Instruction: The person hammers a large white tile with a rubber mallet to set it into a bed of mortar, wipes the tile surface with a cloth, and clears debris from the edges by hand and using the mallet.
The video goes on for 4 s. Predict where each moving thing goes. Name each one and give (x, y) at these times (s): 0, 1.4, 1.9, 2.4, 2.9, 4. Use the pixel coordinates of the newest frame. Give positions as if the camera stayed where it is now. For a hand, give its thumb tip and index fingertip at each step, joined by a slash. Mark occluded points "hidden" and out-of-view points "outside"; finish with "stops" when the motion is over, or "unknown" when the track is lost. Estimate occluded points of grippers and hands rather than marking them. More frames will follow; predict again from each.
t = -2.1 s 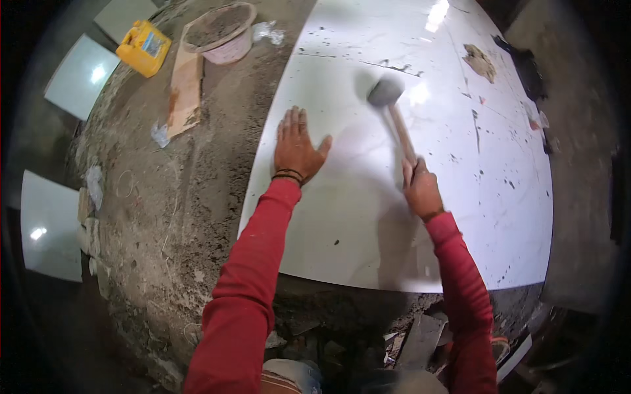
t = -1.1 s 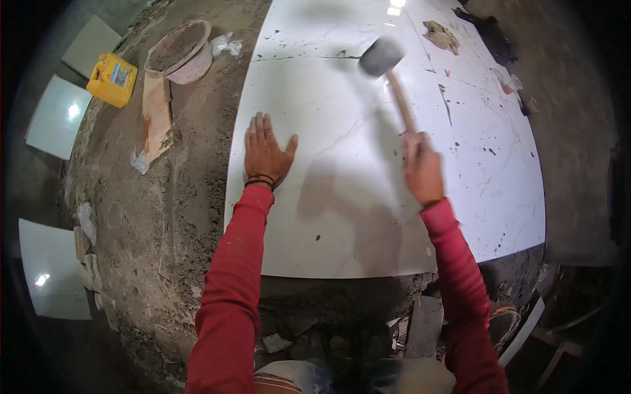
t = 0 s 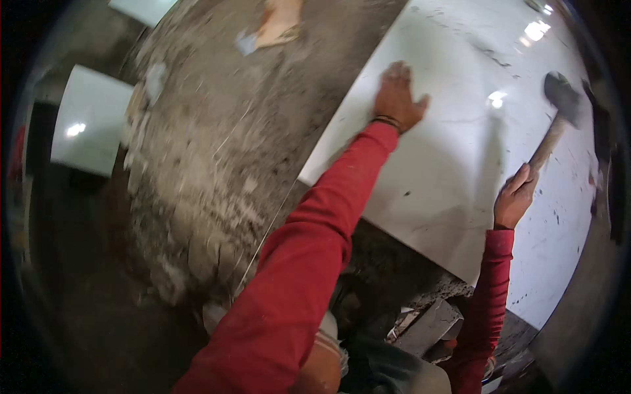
rubber mallet with wooden handle: (550, 136) (546, 217) (508, 183) (505, 192) (501, 189) (529, 131)
thin white guide string: (258, 246) hidden (255, 242) (260, 245) (264, 243) (307, 217)
left hand: (426, 98)/(404, 67) (246, 251)/(234, 240) (260, 262)/(251, 252) (238, 253)/(235, 251) (240, 249)/(238, 248) unknown
right hand: (521, 165)/(518, 165) (535, 230)/(532, 219) (480, 203)/(474, 211) (474, 212)/(471, 225) (471, 210)/(464, 220) (516, 176)/(517, 179)

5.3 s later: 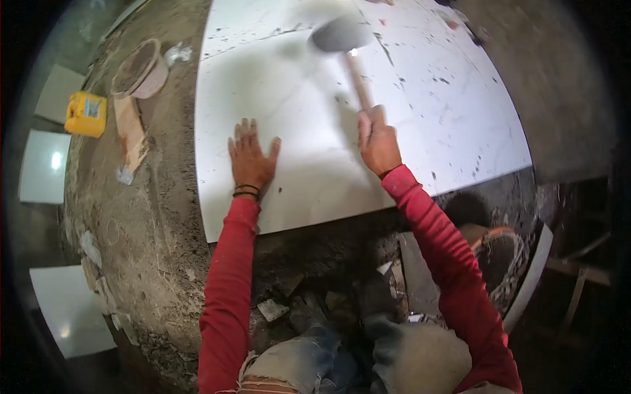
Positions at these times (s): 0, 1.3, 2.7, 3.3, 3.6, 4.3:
rubber mallet with wooden handle: (356, 77) (413, 66) (362, 44) (315, 84) (323, 92) (319, 90)
left hand: (277, 142)/(253, 120) (328, 224)/(316, 166) (327, 224)/(318, 164) (299, 87)/(254, 77) (313, 85)/(276, 72) (312, 85)/(279, 71)
right hand: (356, 119)/(367, 116) (405, 129)/(416, 126) (376, 98)/(387, 103) (339, 112)/(348, 107) (351, 68)/(359, 51) (363, 36)/(375, 31)

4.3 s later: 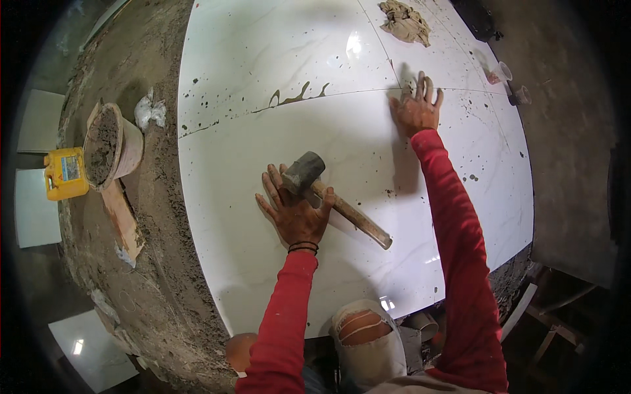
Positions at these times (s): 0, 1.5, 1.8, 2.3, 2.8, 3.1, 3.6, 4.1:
rubber mallet with wooden handle: (335, 200) (429, 98) (427, 92) (453, 134) (402, 148) (398, 141) (405, 137) (459, 104)
left hand: (327, 189)/(284, 167) (345, 126)/(332, 93) (348, 127)/(335, 93) (342, 127)/(329, 93) (352, 124)/(339, 90) (347, 124)/(334, 91) (349, 127)/(336, 94) (301, 135)/(286, 103)
right hand: (392, 98)/(407, 86) (436, 64)/(433, 71) (399, 84)/(401, 98) (428, 177)/(425, 178) (419, 176)/(421, 175) (414, 163)/(415, 166) (402, 169)/(406, 172) (423, 156)/(416, 159)

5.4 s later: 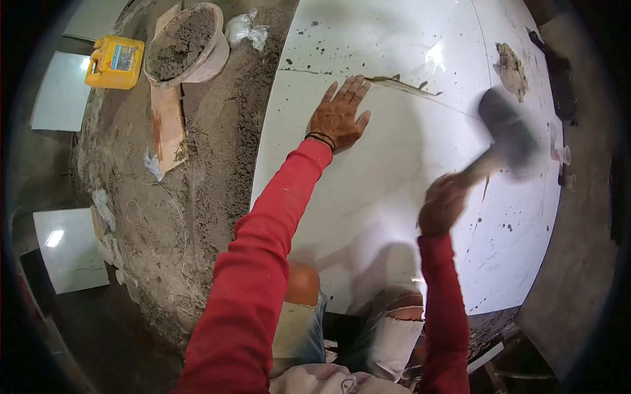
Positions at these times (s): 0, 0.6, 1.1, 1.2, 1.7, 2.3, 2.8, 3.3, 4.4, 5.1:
rubber mallet with wooden handle: (485, 164) (438, 150) (440, 121) (493, 172) (435, 117) (411, 131) (431, 147) (435, 93) (368, 144) (401, 122)
left hand: (366, 112)/(366, 82) (340, 110)/(344, 81) (345, 107)/(346, 77) (347, 108)/(346, 78) (341, 107)/(345, 79) (324, 105)/(323, 78) (333, 101)/(333, 72) unknown
right hand: (438, 176)/(437, 174) (403, 178)/(411, 176) (424, 176)/(422, 173) (430, 180)/(426, 175) (425, 174)/(418, 180) (404, 179)/(405, 179) (415, 175)/(411, 171) (410, 163)/(406, 162) (390, 176)/(392, 172) (390, 184)/(386, 185)

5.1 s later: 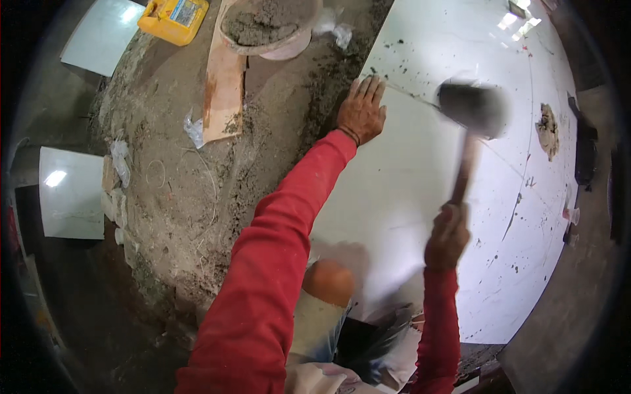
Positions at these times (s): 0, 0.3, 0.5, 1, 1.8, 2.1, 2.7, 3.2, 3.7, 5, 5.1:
rubber mallet with wooden handle: (467, 158) (439, 172) (419, 183) (475, 220) (462, 187) (462, 193) (441, 193) (440, 213) (474, 243) (467, 217) (456, 212)
left hand: (385, 110)/(383, 84) (386, 110)/(384, 84) (389, 110)/(387, 82) (392, 109)/(389, 82) (384, 104)/(378, 77) (387, 104)/(379, 75) (378, 103)/(375, 76) (372, 100)/(365, 73) (398, 104)/(392, 77) (266, 50)/(272, 28) (156, 98)/(188, 73)
right hand: (447, 210)/(439, 210) (429, 217)/(432, 216) (426, 221)/(429, 220) (432, 231)/(434, 230) (445, 232)/(441, 233) (433, 233)/(434, 234) (428, 238)/(434, 239) (435, 247)/(442, 248) (463, 248)/(470, 248) (461, 250)/(467, 250) (455, 247)/(461, 248)

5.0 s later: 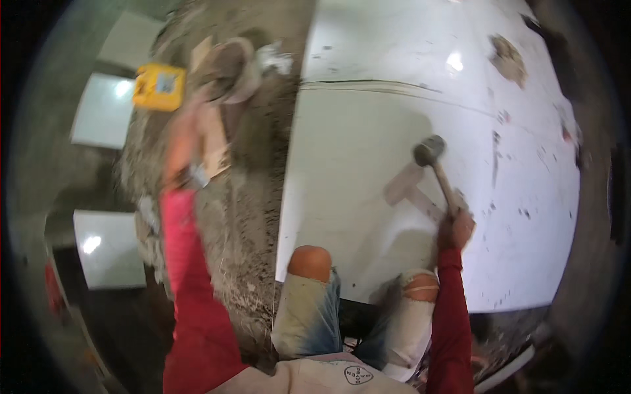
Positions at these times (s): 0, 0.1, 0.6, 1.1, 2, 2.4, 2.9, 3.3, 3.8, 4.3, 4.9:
rubber mallet with wooden handle: (441, 177) (426, 176) (405, 185) (410, 190) (358, 218) (365, 220) (389, 205) (406, 223) (406, 215) (416, 213) (405, 211)
dirty beige cloth: (508, 59) (508, 59) (508, 59) (508, 59) (508, 59) (508, 59) (508, 59) (490, 53) (477, 62) (455, 102) (320, 88)
left hand: (199, 112)/(203, 94) (149, 162)/(164, 141) (401, 127)/(403, 95) (475, 159)/(484, 132) (444, 302)/(469, 283) (477, 365)/(496, 349) (544, 312)/(554, 287) (499, 76)/(492, 56) (474, 66)/(460, 50) (483, 137)/(480, 98) (346, 94)/(320, 68)
right hand: (447, 211)/(454, 209) (439, 210)/(447, 209) (427, 211)/(434, 210) (421, 211)/(431, 206) (374, 237)/(380, 233) (385, 240)/(389, 239) (418, 232)/(427, 226) (414, 240)/(426, 227) (428, 236)/(441, 229) stops

